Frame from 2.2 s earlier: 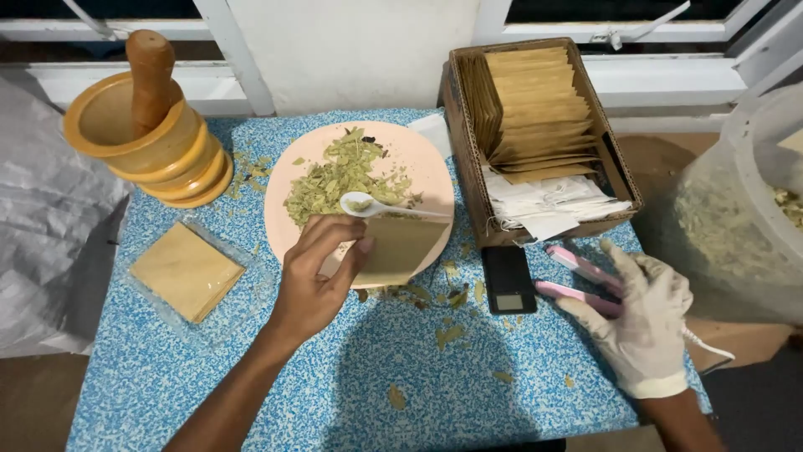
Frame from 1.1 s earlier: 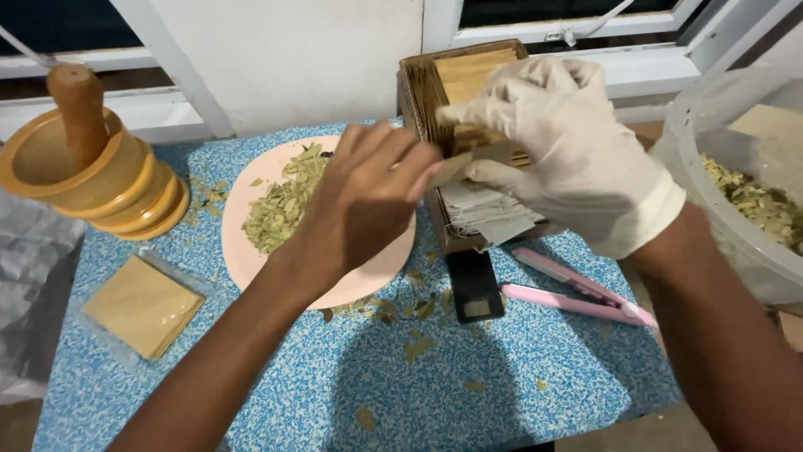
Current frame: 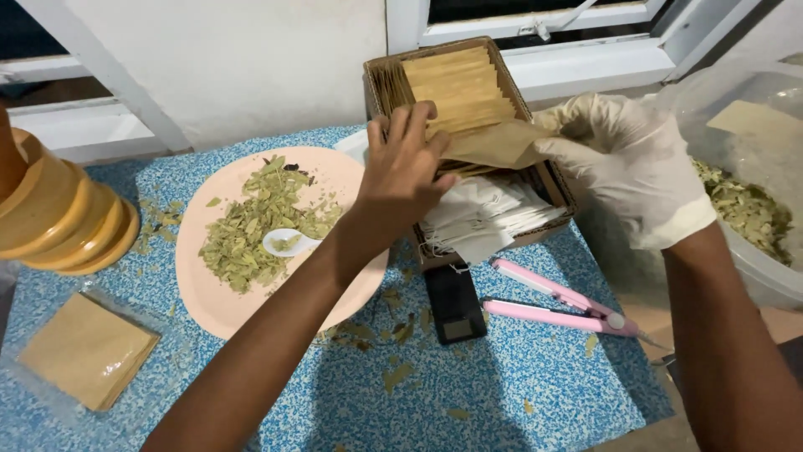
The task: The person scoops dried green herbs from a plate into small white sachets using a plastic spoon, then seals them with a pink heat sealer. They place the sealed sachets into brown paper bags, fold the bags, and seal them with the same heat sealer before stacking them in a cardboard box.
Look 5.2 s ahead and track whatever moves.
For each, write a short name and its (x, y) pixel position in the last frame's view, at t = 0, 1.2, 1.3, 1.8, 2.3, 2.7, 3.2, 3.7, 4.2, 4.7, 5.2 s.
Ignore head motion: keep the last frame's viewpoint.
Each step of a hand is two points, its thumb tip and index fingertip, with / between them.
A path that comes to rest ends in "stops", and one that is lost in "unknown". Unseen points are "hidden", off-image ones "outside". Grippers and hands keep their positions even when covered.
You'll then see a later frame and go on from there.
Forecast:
brown paper bag: (494, 146) (465, 158) (466, 159) (467, 161) (467, 162) (467, 165) hidden hidden hidden (456, 196) (456, 196)
white herb sachet: hidden hidden hidden hidden hidden hidden (456, 202) (459, 188) (424, 185) (302, 301) (312, 322)
left hand: (461, 173)/(442, 151) (454, 162)/(434, 125) (456, 163)/(435, 128) (456, 179)/(438, 154) (460, 185)/(440, 166) (455, 181)/(445, 158) (454, 181)/(437, 168) (450, 175)/(434, 162) (372, 141)/(396, 159) (305, 279)/(303, 270) (304, 290)/(307, 284)
right hand: (533, 143)/(543, 138) (474, 182)/(484, 173) (479, 184)/(483, 175) (480, 182)/(485, 174) (480, 183)/(486, 174) (481, 180)/(479, 174) (464, 223)/(452, 211) (487, 171)/(471, 171) (442, 169)/(428, 153) (305, 273)/(297, 268) (323, 301)/(311, 299)

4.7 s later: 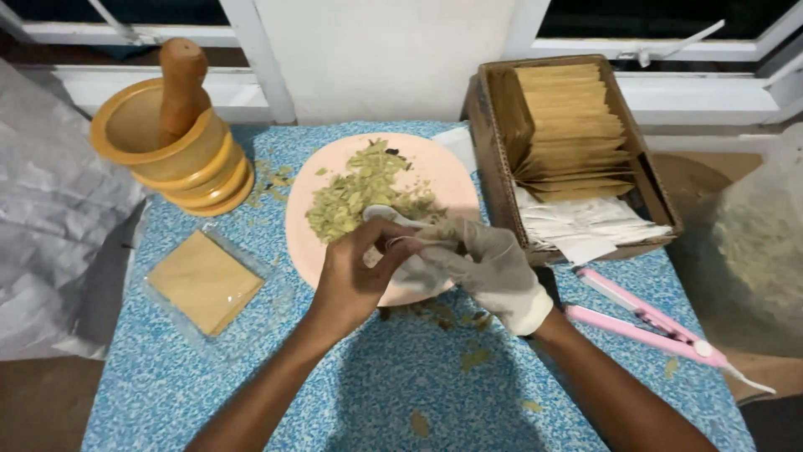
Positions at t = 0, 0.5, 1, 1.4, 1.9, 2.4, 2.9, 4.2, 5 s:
white herb sachet: (414, 261) (418, 283) (432, 288) (433, 290) (438, 291) (437, 275) (433, 275) (449, 274) (451, 276)
left hand: (422, 242)/(419, 234) (417, 252)/(418, 247) (415, 256)/(418, 260) (414, 256)/(414, 263) (409, 257)/(405, 261) (412, 262)/(412, 256) (420, 269)/(426, 264) (430, 275)/(435, 275) (431, 277)/(437, 275)
right hand: (423, 236)/(411, 231) (430, 265)/(417, 263) (421, 277)/(412, 267) (422, 280)/(414, 264) (425, 278)/(418, 267) (431, 268)/(421, 255) (435, 258)/(428, 243) (437, 248)/(433, 240) (444, 243)/(437, 234)

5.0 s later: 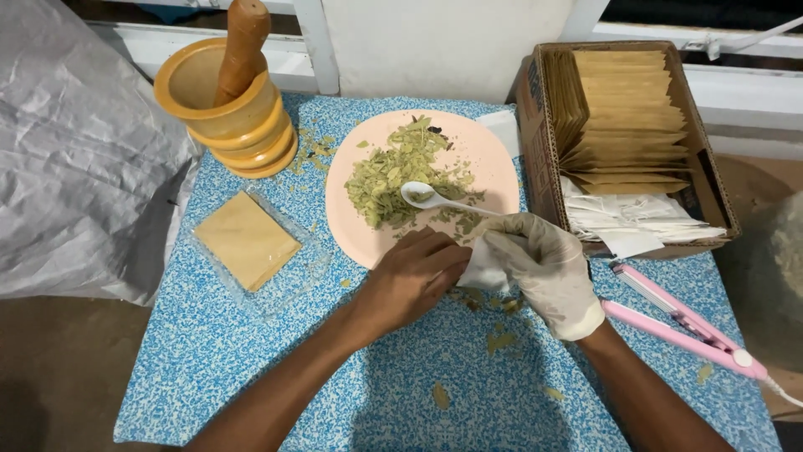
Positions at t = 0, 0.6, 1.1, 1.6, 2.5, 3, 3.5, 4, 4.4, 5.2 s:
white herb sachet: (484, 266) (481, 263) (480, 259) (473, 267) (470, 267) (468, 272) (472, 270) (462, 256) (461, 259) (461, 267)
left hand: (463, 265)/(469, 265) (454, 265)/(465, 262) (464, 261)/(457, 223) (454, 262)/(451, 252) (457, 255)/(457, 255) (458, 261)/(460, 251) (461, 267)/(460, 257) (465, 266)/(458, 230) (461, 259)/(454, 255) (452, 258)/(452, 243)
right hand: (481, 233)/(475, 223) (482, 237)/(476, 227) (469, 244)/(461, 232) (469, 251)/(461, 234) (449, 257)/(451, 241) (464, 253)/(467, 240) (463, 249)/(461, 240) (464, 240)/(458, 237) (473, 235)/(474, 250) (458, 257)/(454, 251)

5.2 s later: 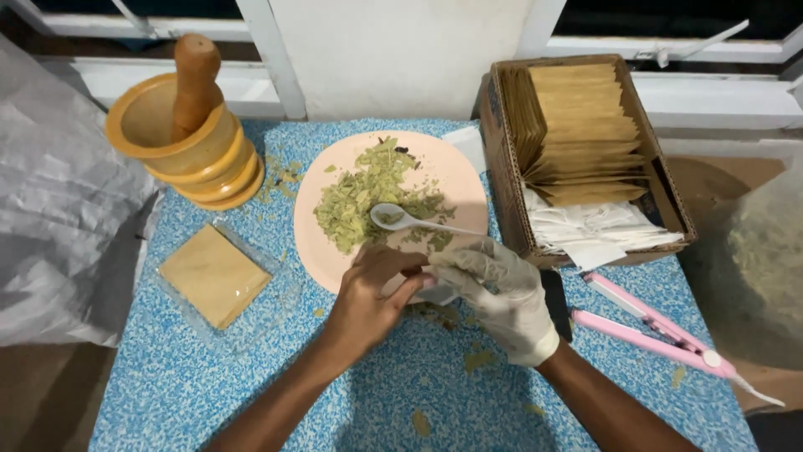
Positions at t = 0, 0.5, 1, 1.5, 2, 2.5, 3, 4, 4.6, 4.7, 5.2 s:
white herb sachet: (435, 288) (435, 283) (442, 262) (440, 259) (440, 257) (428, 248) (442, 266) (453, 278) (447, 283) (447, 283) (443, 289)
pink heat sealer: (654, 330) (654, 330) (654, 330) (629, 321) (628, 347) (506, 242) (484, 271) (470, 283) stops
left hand: (426, 278)/(426, 263) (426, 275)/(426, 272) (422, 273)/(419, 260) (420, 270)/(417, 260) (419, 269)/(416, 257) (410, 263)/(406, 250) (416, 273)/(418, 262) (427, 287)/(430, 276) stops
right hand: (432, 278)/(426, 272) (439, 278)/(436, 275) (555, 333)/(568, 301) (611, 346)/(635, 290) (604, 373)/(625, 291) (516, 219)/(509, 219) (528, 241)/(465, 229) (447, 311)/(448, 254) (451, 305)/(449, 260) (451, 306)/(449, 260) (453, 306)/(459, 262)

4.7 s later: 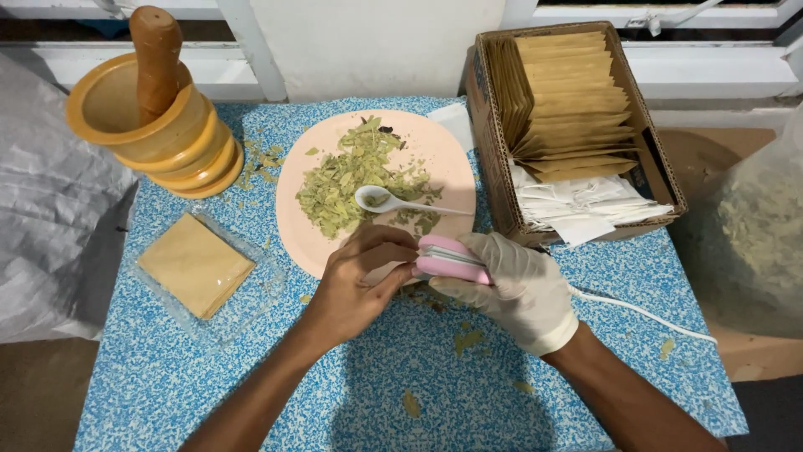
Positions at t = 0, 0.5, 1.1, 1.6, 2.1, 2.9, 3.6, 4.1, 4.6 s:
white herb sachet: (433, 264) (429, 270) (428, 271) (427, 274) stops
right hand: (437, 286)/(434, 240) (439, 287)/(446, 242) (439, 287)/(452, 247) (443, 281)/(461, 257) (440, 283)/(459, 263) (439, 272)/(457, 256) (439, 277)/(463, 260) stops

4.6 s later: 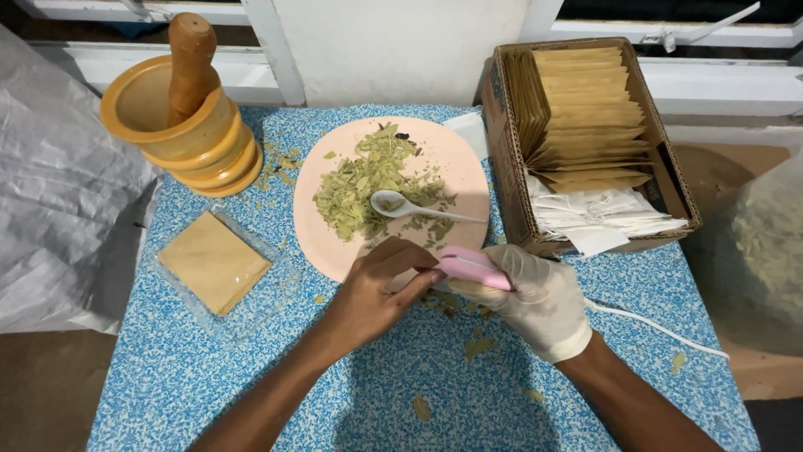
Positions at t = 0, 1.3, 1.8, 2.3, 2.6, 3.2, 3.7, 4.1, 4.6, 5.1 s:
left hand: (437, 271)/(435, 268) (440, 275)/(429, 271) (441, 278)/(431, 271) (440, 278)/(427, 272) (439, 282)/(428, 274) (425, 255)/(433, 257) (429, 264)/(434, 260) (420, 250)/(422, 252) (422, 255)/(436, 244) (436, 275)/(440, 268)

